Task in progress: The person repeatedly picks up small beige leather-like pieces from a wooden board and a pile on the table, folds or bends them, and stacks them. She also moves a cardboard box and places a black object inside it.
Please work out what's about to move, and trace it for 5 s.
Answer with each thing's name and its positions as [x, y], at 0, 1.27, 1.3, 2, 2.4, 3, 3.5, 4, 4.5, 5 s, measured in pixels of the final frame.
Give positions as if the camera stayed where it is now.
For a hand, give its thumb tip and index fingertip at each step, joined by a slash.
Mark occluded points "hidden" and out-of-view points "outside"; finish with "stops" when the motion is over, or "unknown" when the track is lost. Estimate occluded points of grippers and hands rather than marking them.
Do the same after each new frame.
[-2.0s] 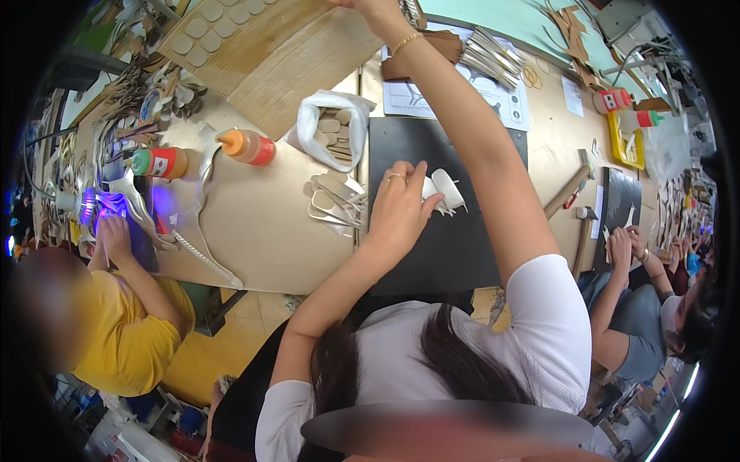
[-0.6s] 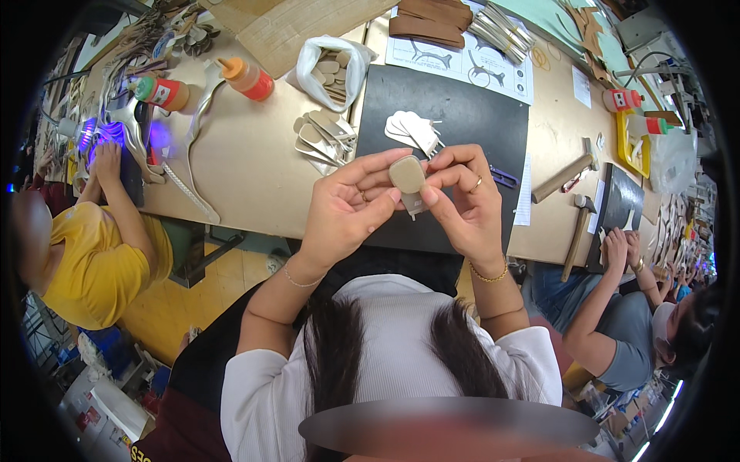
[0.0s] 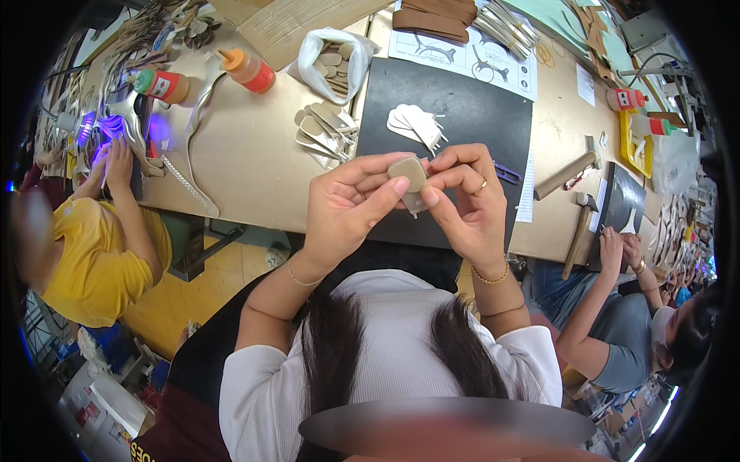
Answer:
white and beige leather tab: [412, 194] [339, 132] [338, 132] [320, 130] [320, 130] [320, 130] [320, 130] [320, 130] [320, 130] hidden
white and beige leather tab: [422, 125] [422, 125] [422, 125] [429, 128] [413, 139] [409, 178] [408, 182] [406, 183] [374, 159] [324, 125]
beige oval pad: [406, 176] hidden hidden [316, 120] [316, 120] [316, 120] [316, 120] [316, 120] [316, 120] hidden
beige oval pad: hidden hidden hidden outside [420, 137] [401, 156] [399, 160] [397, 161] [365, 145] [321, 121]
left hand: [399, 180]/[407, 155] [349, 139]/[341, 109] [360, 143]/[354, 111] [425, 133]/[426, 107] [406, 133]/[404, 115] [394, 169]/[397, 138] [396, 169]/[399, 142] [394, 162]/[400, 142] [362, 146]/[366, 131] [376, 150]/[368, 121]
right hand: [422, 193]/[428, 186] outside outside outside [433, 151]/[431, 149] [418, 171]/[419, 166] [416, 173]/[420, 169] [414, 174]/[423, 172] [400, 122]/[417, 97] outside

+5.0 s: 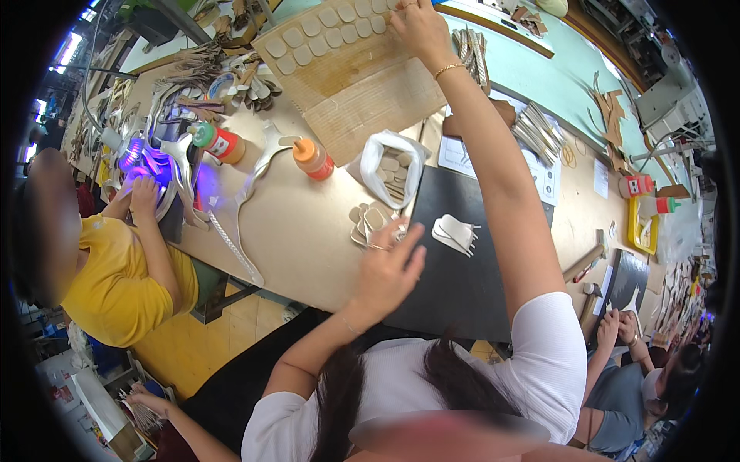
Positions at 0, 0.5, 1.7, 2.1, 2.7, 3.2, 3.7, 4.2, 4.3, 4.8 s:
white and beige leather tab: [457, 231] [456, 232] [465, 248] [460, 282] [457, 288] [457, 292] stops
beige oval pad: hidden hidden [462, 231] [451, 258] [448, 264] [452, 266] [451, 269] [447, 274] stops
left hand: [421, 254]/[417, 229] [447, 251]/[446, 224] [458, 239]/[458, 227] [449, 275]/[454, 246] [443, 286]/[450, 255] [445, 289]/[449, 253] [447, 295]/[453, 259] [446, 287]/[449, 263] [447, 288]/[449, 264] [447, 286]/[436, 252]
right hand: [393, 13]/[403, 4] [398, 8]/outside [481, 241]/[479, 239] [473, 274]/[472, 273] [471, 282]/[472, 277] [470, 289]/[473, 284] [470, 289]/[475, 285] [464, 298]/[472, 293] [464, 298]/[472, 293] [464, 288]/[474, 279]

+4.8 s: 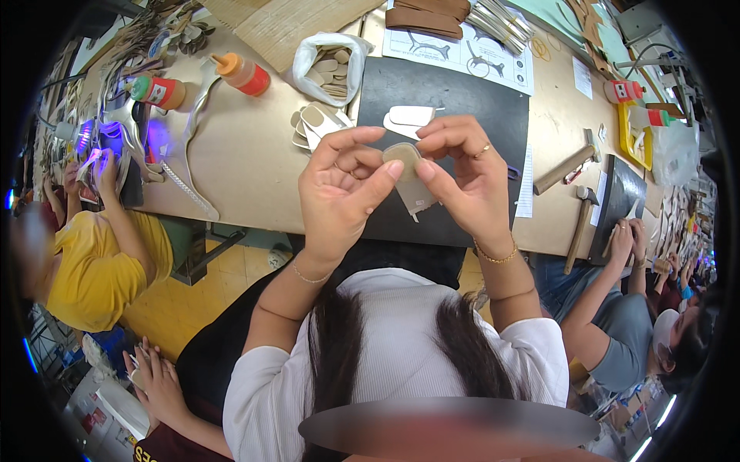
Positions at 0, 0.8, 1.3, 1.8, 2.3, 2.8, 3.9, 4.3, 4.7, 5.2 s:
white and beige leather tab: [412, 185] [353, 146] [324, 127] stops
white and beige leather tab: [410, 115] [410, 115] [419, 122] [419, 123] [403, 147] [393, 168] [399, 192] [396, 191] [402, 189] [377, 175]
beige oval pad: [401, 162] hidden hidden hidden [317, 121] stops
beige oval pad: hidden hidden outside outside outside [423, 134] [392, 172] [389, 173] [391, 173] [363, 159]
left hand: [394, 166]/[375, 128] [350, 140]/[337, 114] [413, 138]/[401, 116] [417, 139]/[401, 105] [399, 147]/[399, 137] [380, 146]/[392, 141] [386, 196]/[385, 156] [379, 184]/[377, 158] [385, 180]/[370, 147] [362, 171]/[334, 140]
right hand: [416, 167]/[427, 155] outside outside outside outside [438, 140]/[424, 141] [407, 185]/[412, 180] [403, 188]/[412, 181] [407, 175]/[414, 160] [365, 160]/[368, 148]

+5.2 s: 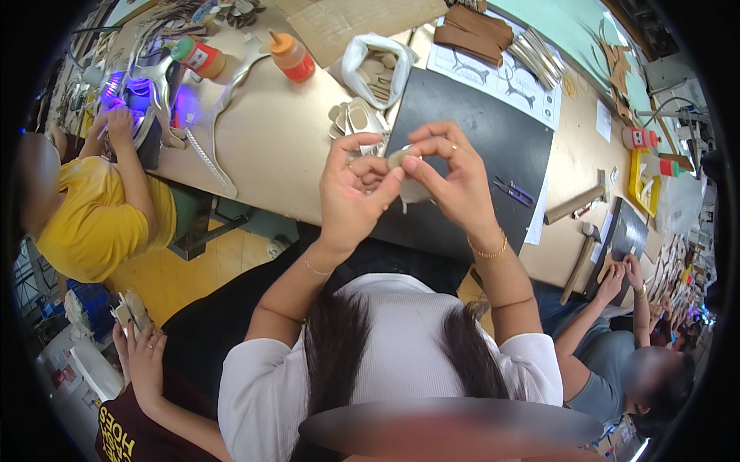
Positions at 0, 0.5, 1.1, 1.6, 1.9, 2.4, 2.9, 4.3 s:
white and beige leather tab: [409, 179] [357, 130] stops
white and beige leather tab: [415, 155] [415, 155] [414, 165] [422, 165] [445, 188] [444, 205] [438, 207] [442, 218]
beige oval pad: [399, 162] [377, 142] [352, 122] stops
beige oval pad: hidden hidden hidden [439, 62] [434, 171] [429, 182] [425, 182] [435, 192]
left hand: [398, 173]/[376, 139] [407, 167]/[406, 134] [427, 179]/[419, 148] [422, 168]/[415, 143] [424, 173]/[430, 153] [427, 190]/[430, 167] [422, 183]/[426, 168] [426, 201]/[417, 159]
right hand: [403, 163]/[407, 153] outside outside [439, 68]/[437, 68] [446, 187]/[448, 183] [444, 199]/[447, 194] [441, 199]/[446, 194] [443, 190]/[440, 187]

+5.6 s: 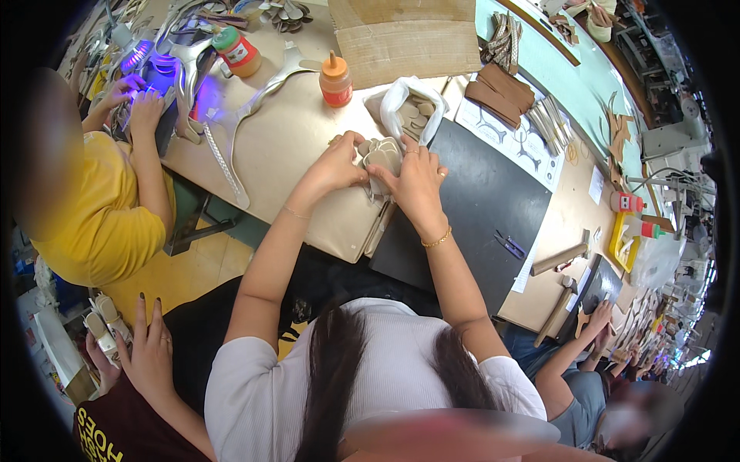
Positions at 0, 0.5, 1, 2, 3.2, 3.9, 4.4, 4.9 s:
stack of beige and white leather pieces: [380, 159] [381, 171] [381, 177] [379, 174] [367, 176] [368, 173] [356, 187] [361, 184]
left hand: [364, 178]/[358, 143] [364, 186]/[369, 144] [371, 198]/[381, 158] [354, 185]/[344, 164] [365, 176]/[354, 160] [363, 198]/[351, 159] [353, 203]/[345, 163] [357, 206]/[331, 150]
right hand: [372, 169]/[404, 141] [369, 193]/[396, 146] [374, 201]/[395, 150] [390, 170]/[405, 150] [406, 176]/[401, 153] [391, 184]/[401, 171] [368, 179]/[354, 164] [375, 162]/[364, 155]

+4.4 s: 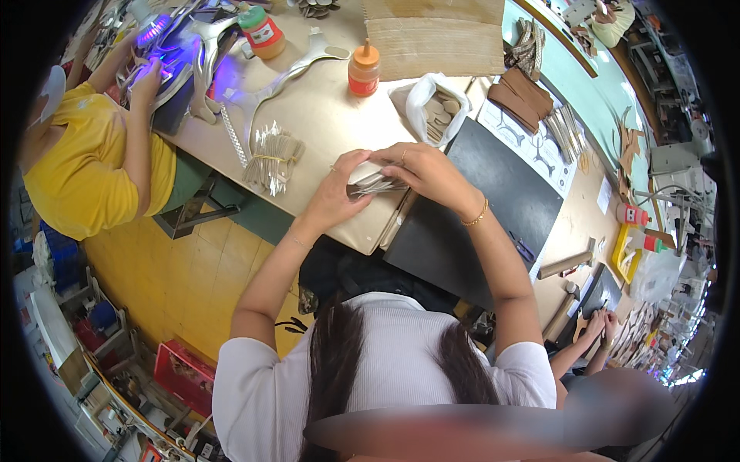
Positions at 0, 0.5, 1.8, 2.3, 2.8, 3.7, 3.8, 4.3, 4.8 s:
stack of beige and white leather pieces: [376, 179] [380, 176] [375, 168] [375, 165] [361, 171] [358, 172] [357, 171] [373, 161] [414, 213]
left hand: [371, 195]/[367, 153] [374, 198]/[355, 139] [378, 196]/[358, 134] [376, 198]/[357, 130] [365, 199]/[359, 140] [350, 191]/[347, 148] [349, 190]/[346, 148] [367, 178]/[369, 152] [405, 212]/[410, 188]
right hand: [389, 171]/[377, 155] [396, 155]/[385, 147] [385, 179]/[376, 135] [383, 195]/[389, 138] [355, 194]/[356, 156] [536, 136]/[542, 130] [544, 140]/[548, 135] [417, 205]/[437, 169] [416, 253]/[420, 211]

